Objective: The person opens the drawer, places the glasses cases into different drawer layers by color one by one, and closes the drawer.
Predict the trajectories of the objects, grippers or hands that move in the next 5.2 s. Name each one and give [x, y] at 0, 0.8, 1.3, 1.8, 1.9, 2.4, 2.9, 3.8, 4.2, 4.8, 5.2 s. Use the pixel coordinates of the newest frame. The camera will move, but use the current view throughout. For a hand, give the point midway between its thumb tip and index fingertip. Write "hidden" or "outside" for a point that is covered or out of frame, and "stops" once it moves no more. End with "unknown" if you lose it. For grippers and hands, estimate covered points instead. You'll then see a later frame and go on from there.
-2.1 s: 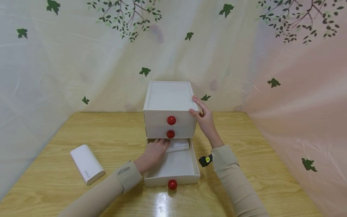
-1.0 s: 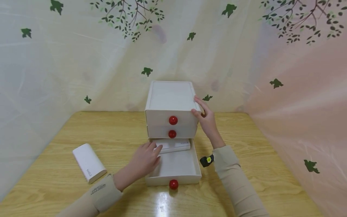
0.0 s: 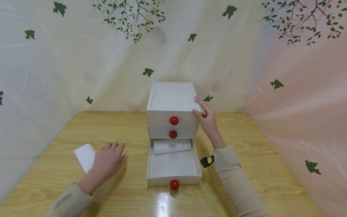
white glasses case: [88, 160] [91, 162] [91, 163] [91, 163] [93, 162] [106, 157] [118, 158] [124, 162] [125, 162] [124, 161] [123, 159]
left hand: [124, 150] [99, 157] [97, 160] [98, 160] [99, 160] [112, 155] [121, 159] [125, 162] [125, 162] [125, 160] [125, 159]

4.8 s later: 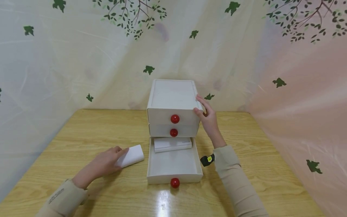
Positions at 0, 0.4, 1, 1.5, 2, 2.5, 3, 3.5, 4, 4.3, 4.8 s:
white glasses case: [125, 159] [124, 157] [126, 153] [129, 152] [136, 152] [154, 153] [168, 157] [177, 159] [176, 161] stops
left hand: [125, 158] [125, 157] [126, 155] [129, 154] [134, 154] [152, 156] [167, 156] [176, 158] [177, 161] [176, 163] [175, 164]

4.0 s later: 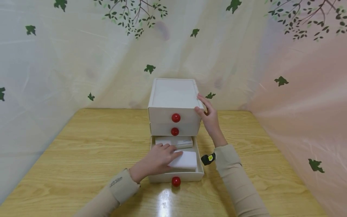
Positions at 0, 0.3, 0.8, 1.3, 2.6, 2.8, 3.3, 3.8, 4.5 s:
left hand: [178, 160] [176, 162] [176, 163] [177, 161] [175, 156] [175, 157] [174, 161] [173, 167] [169, 182]

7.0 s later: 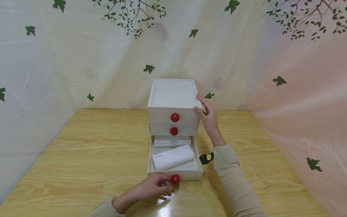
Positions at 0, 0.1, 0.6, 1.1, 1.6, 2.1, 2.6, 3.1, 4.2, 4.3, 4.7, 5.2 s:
white drawer with red knob: [175, 167] [175, 166] [174, 164] [174, 164] [175, 164] [175, 163] [174, 159] [173, 155] [174, 148] [174, 147] [173, 145] [174, 144]
left hand: [173, 185] [173, 183] [172, 179] [174, 181] [176, 180] [177, 179] [177, 174] [176, 168] [176, 156] [176, 155] [176, 153] [176, 150]

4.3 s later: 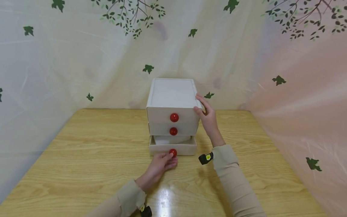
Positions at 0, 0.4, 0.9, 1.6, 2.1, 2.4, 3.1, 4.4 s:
white drawer with red knob: [173, 147] [173, 145] [173, 143] [173, 141] stops
left hand: [175, 154] [175, 153] [175, 150] [174, 145] stops

